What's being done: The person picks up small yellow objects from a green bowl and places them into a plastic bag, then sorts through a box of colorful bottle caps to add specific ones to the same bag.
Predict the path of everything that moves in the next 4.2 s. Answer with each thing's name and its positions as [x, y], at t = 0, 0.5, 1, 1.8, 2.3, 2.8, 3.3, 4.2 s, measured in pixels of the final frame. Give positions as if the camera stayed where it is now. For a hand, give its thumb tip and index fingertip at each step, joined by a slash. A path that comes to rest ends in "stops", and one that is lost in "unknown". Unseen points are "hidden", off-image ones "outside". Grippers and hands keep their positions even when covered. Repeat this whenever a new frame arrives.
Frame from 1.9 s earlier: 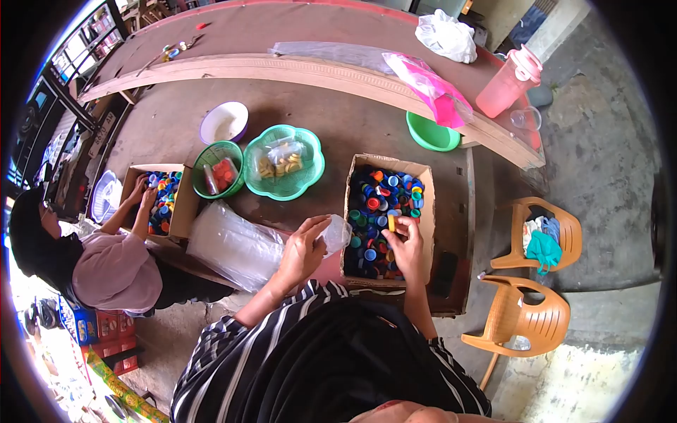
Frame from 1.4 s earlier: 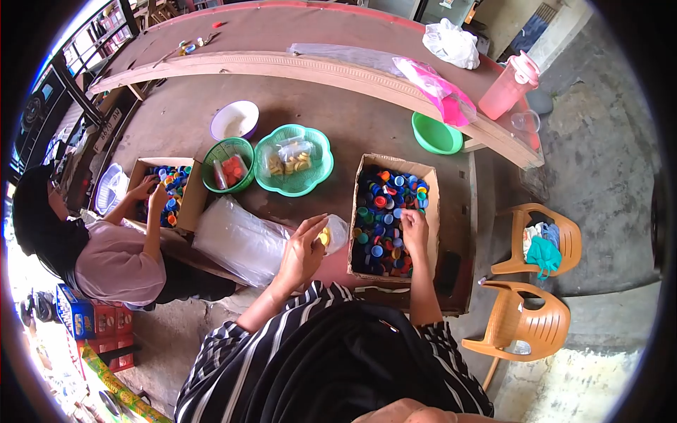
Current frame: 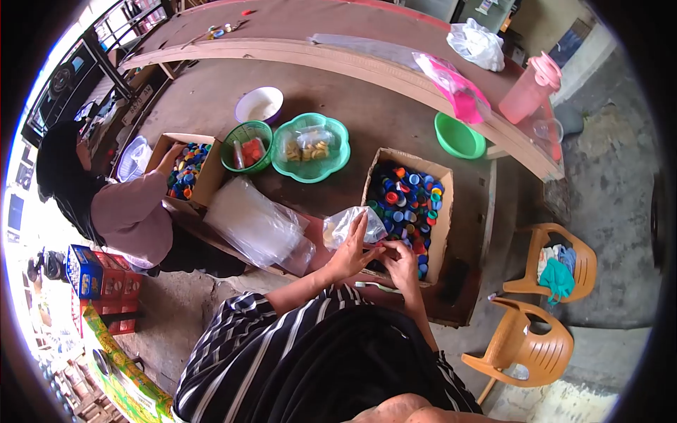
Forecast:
clear plastic bag: [347, 226] [356, 230] [358, 231] [361, 227] [360, 237] [350, 236] [349, 231] [338, 222]
yellow bottle cap: hidden [392, 253] [397, 240] [364, 224] [364, 234] [356, 235] hidden hidden
left hand: [376, 245]/[364, 210] [388, 259]/[381, 216] [378, 248]/[383, 227] [349, 237]/[357, 207] [350, 246]/[359, 217] [341, 244]/[351, 215] [333, 232]/[352, 210] [321, 223]/[338, 204]
right hand: [377, 255]/[383, 244] [392, 260]/[394, 247] [394, 249]/[402, 239] [412, 228]/[415, 224] [412, 236]/[410, 234] [414, 240]/[412, 237] [406, 249]/[410, 245] [427, 232]/[426, 228]

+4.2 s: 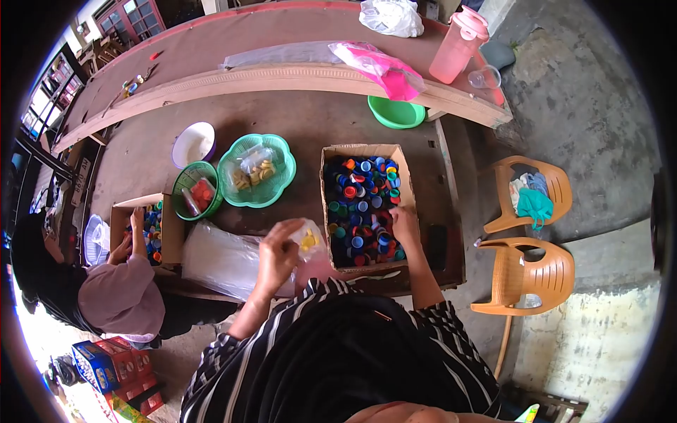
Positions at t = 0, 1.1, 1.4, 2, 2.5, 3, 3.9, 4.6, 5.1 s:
clear plastic bag: [308, 240] [316, 237] [317, 241] [310, 235] [311, 237] [307, 237] [310, 215] [323, 220] [282, 231]
left hand: [292, 246]/[302, 223] [306, 244]/[313, 218] [306, 250]/[313, 224] [294, 241]/[304, 214] [296, 244]/[305, 218] [288, 245]/[296, 217] [294, 224]/[304, 199] [308, 231]/[318, 204] [255, 241]/[259, 213]
right hand: [394, 212]/[392, 209] [378, 231]/[381, 231] [370, 240]/[375, 232] [363, 225]/[368, 219] [366, 235]/[363, 224] [359, 206]/[359, 200] [379, 201]/[382, 190] [339, 228]/[336, 205] [393, 233]/[393, 227]

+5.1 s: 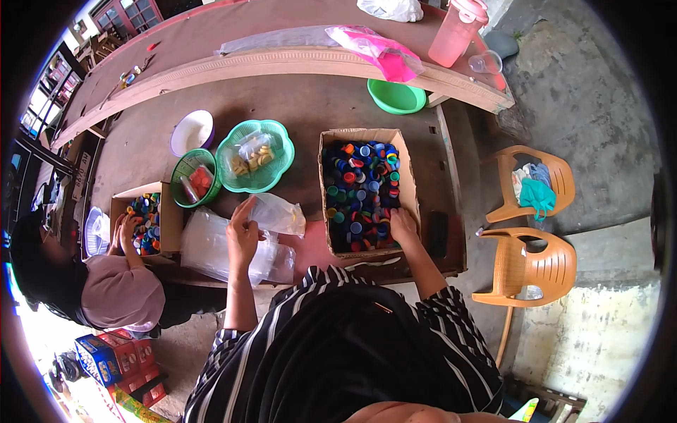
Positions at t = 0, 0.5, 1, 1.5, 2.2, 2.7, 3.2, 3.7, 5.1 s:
clear plastic bag: [278, 215] [277, 215] [279, 211] [279, 209] [282, 214] [286, 213] [282, 216] [288, 224] [280, 231]
left hand: [251, 226]/[255, 198] [250, 227]/[254, 198] [254, 222]/[259, 194] [256, 221]/[262, 192] [260, 226]/[267, 197] [266, 223]/[272, 194] [263, 226]/[270, 196] [279, 234]/[285, 207] [265, 239]/[278, 212]
right hand: [393, 219]/[393, 213] [378, 200]/[386, 190] [379, 241]/[386, 237] [388, 233]/[386, 229] [380, 217]/[377, 215] [382, 235]/[381, 234] [387, 217]/[391, 204] [384, 212]/[388, 208] [387, 218]/[390, 213]

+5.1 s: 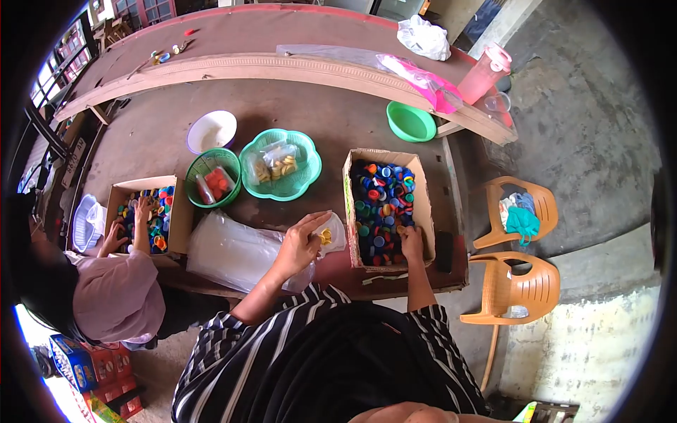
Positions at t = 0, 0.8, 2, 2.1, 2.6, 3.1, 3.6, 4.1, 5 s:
clear plastic bag: [330, 234] [331, 230] [346, 218] [348, 218] [347, 224] [365, 220] [350, 218] [342, 210] [332, 209]
yellow bottle cap: hidden hidden hidden hidden [395, 237] [377, 223] hidden hidden hidden
left hand: [313, 241]/[329, 216] [314, 237]/[330, 212] [373, 233]/[347, 190] [377, 233]/[355, 191] [380, 245]/[376, 201] [359, 221]/[368, 206] [338, 215]/[347, 192] [342, 253]/[336, 212] [327, 257]/[330, 225]
right hand: [402, 235]/[405, 230] [389, 235]/[394, 232] [375, 234]/[374, 233] [374, 235]/[374, 234] [402, 238]/[398, 236] [383, 224]/[384, 219] [352, 226]/[360, 189] [364, 191]/[365, 181] [364, 243]/[369, 226]

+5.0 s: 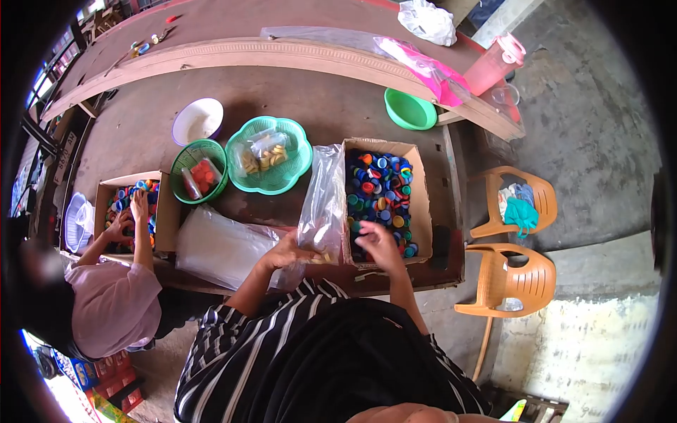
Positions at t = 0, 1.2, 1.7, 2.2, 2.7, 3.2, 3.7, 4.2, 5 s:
clear plastic bag: [323, 206] [342, 224] [332, 224] [326, 216] [321, 216] [321, 228] [322, 226] [323, 222] [324, 228]
left hand: [316, 258]/[320, 223] [359, 231]/[360, 206] [327, 223]/[324, 211] [321, 216]/[324, 210] [308, 226]/[318, 205] [307, 235]/[319, 211] [307, 232]/[319, 210] [309, 228]/[322, 207] [311, 234]/[322, 211]
right hand: [356, 242]/[362, 223] [360, 210]/[366, 191] [381, 221]/[376, 210] [342, 209]/[339, 191] [387, 219]/[386, 204] [387, 229]/[385, 221] [382, 256]/[372, 251] [365, 213]/[366, 210] [369, 212]/[373, 209]

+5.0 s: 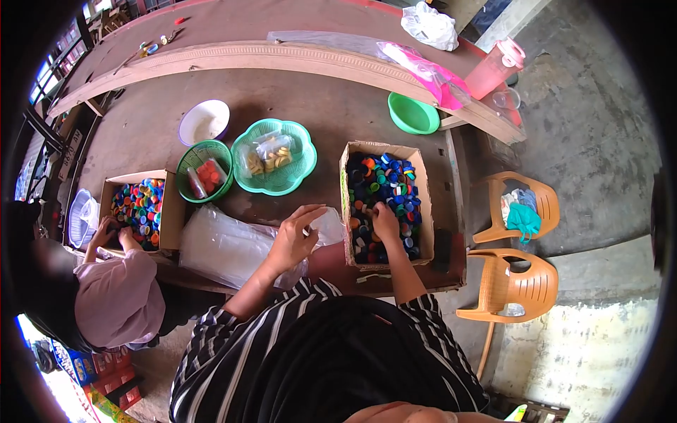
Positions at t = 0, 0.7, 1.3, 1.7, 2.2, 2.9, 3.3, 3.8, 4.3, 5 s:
clear plastic bag: [327, 227] [332, 226] [325, 220] [333, 220] [339, 228] [340, 229] [337, 222] [321, 232] [306, 267] [309, 260]
yellow bottle cap: hidden hidden hidden [376, 215] [377, 213] [353, 214] hidden hidden hidden hidden
left hand: [314, 232]/[326, 210] [314, 228]/[328, 203] [310, 226]/[321, 201] [316, 227]/[329, 203] [324, 232]/[337, 208] [329, 226]/[344, 203] [324, 220]/[336, 195] [315, 253]/[314, 198] [288, 286]/[292, 277] [295, 274]/[291, 272]
right hand: [371, 214]/[376, 211] [388, 201]/[387, 199] [386, 214]/[385, 208] [380, 215]/[382, 211] [383, 215]/[380, 207] [356, 226]/[358, 207] [345, 232]/[352, 205] [337, 234]/[327, 224] [318, 292]/[315, 272] [318, 278]/[321, 274]

